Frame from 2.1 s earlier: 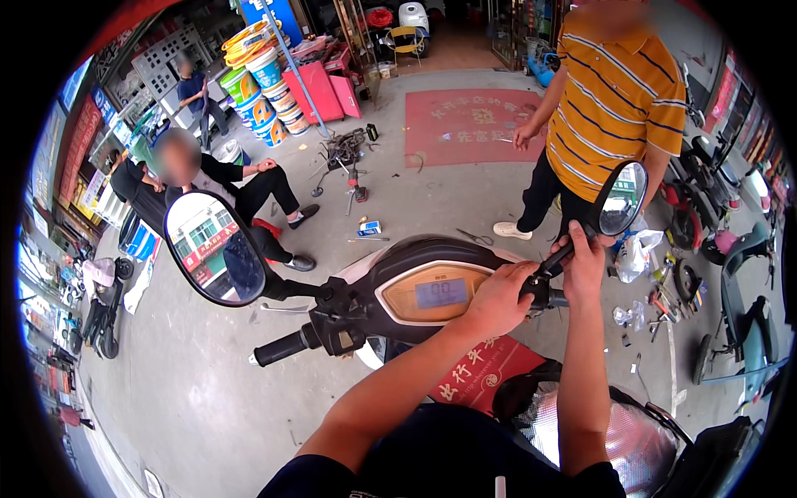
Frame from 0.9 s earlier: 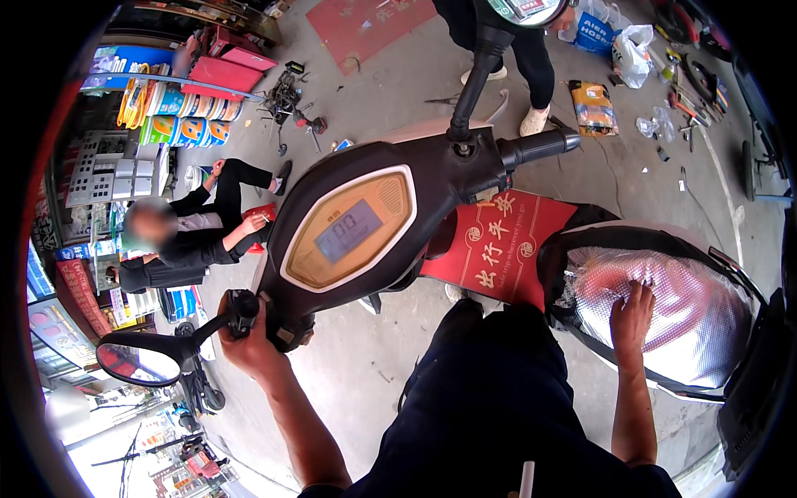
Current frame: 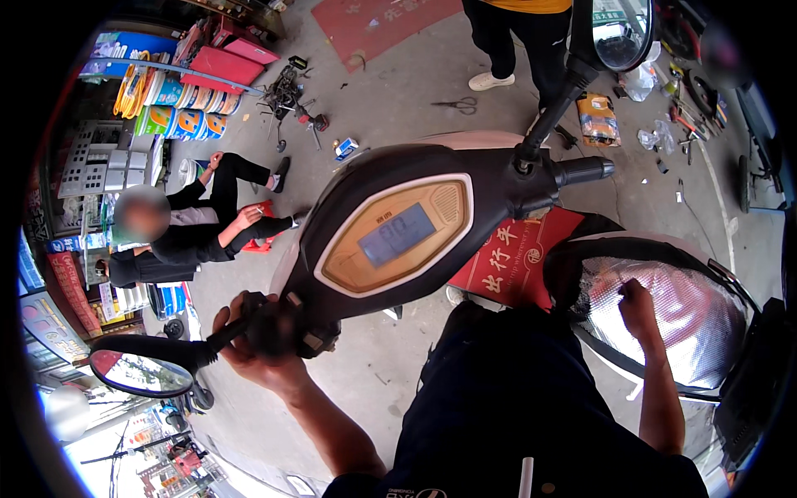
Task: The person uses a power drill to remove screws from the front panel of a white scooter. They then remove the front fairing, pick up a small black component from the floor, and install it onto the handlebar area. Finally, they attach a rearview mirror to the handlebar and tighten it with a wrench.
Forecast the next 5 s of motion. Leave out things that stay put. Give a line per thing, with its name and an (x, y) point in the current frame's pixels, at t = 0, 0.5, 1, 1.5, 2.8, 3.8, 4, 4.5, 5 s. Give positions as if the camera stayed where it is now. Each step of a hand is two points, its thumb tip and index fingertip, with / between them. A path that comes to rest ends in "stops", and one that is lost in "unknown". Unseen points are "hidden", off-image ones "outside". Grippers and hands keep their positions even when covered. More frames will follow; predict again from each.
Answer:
black oval rearview mirror: (141, 370) (141, 370) (141, 370) (141, 370) (141, 370) (141, 371) (162, 386) (182, 398) (200, 435)
silver open-end wrench: (575, 314) (426, 341) (339, 320) (331, 358) (324, 352) (323, 344) (335, 340) (331, 315) (345, 342)
left hand: (275, 318)/(222, 309) (285, 333)/(261, 296) (301, 314)/(280, 271) (317, 310)/(309, 279) (290, 299)/(282, 300) (258, 317)/(245, 282) (261, 313)/(263, 316) (286, 344)/(271, 322) (298, 375)/(286, 369)
right hand: (626, 298)/(623, 292) (433, 351)/(431, 342) (333, 340)/(330, 326) (316, 338)/(325, 348) (321, 348)/(321, 362) (311, 330)/(321, 351) (326, 335)/(342, 352) (342, 327)/(352, 332) (351, 349)/(358, 362)

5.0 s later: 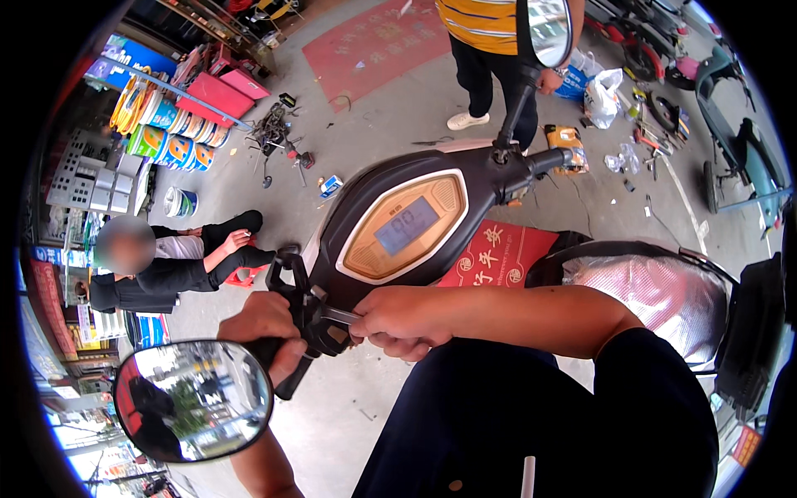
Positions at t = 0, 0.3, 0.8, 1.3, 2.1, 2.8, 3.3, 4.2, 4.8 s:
black oval rearview mirror: (193, 400) (211, 428) (163, 357) (207, 333) (216, 178) (149, 288) (144, 362) (181, 239) (159, 252)
silver open-end wrench: (354, 320) (361, 336) (355, 322) (623, 293) hidden hidden hidden hidden hidden
left hand: (307, 348)/(296, 339) (323, 363)/(307, 358) (287, 327)/(270, 325) (301, 333)/(290, 317) (310, 305)/(284, 270) (332, 300)/(306, 287) (319, 317)/(274, 283) (321, 307)/(283, 270) (312, 301)/(271, 262)
right hand: (357, 333)/(364, 346) (364, 342)/(372, 357) (361, 335)/(367, 354) (619, 298)/(623, 302) (211, 160)/(274, 51) (130, 203)/(161, 255) (211, 305)/(221, 278) (299, 215)/(289, 227) (256, 254)/(238, 218)

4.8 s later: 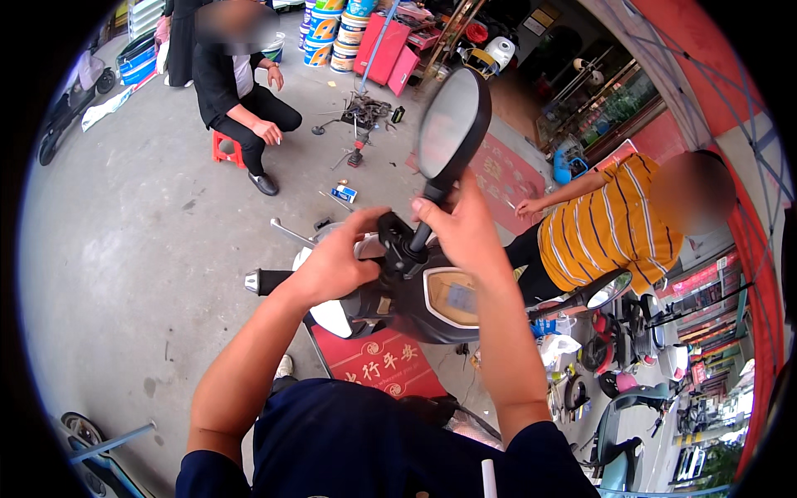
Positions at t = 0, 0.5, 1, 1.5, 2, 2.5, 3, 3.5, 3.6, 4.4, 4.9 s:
black oval rearview mirror: (452, 126) (524, 298) (539, 236) (502, 265) (536, 297) (524, 193) (501, 271) (535, 223) (514, 186) (451, 221) (535, 231)
left hand: (371, 267)/(383, 212) (387, 286)/(411, 242) (370, 271)/(389, 238) (379, 285)/(389, 245) (370, 278)/(379, 245) (372, 269)/(382, 229) (395, 282)/(395, 227) (395, 280)/(400, 262) (397, 280)/(398, 260) (423, 267)/(434, 223) (405, 307)/(391, 265)
right hand: (415, 206)/(429, 174) (410, 281)/(430, 251) (492, 277)/(483, 250) (397, 294)/(374, 256) (425, 293)/(439, 262) (483, 232)/(474, 211) (376, 275)/(392, 240) (497, 263)/(482, 245) (479, 234)/(475, 225) (382, 239)/(389, 226) (491, 272)/(476, 247)

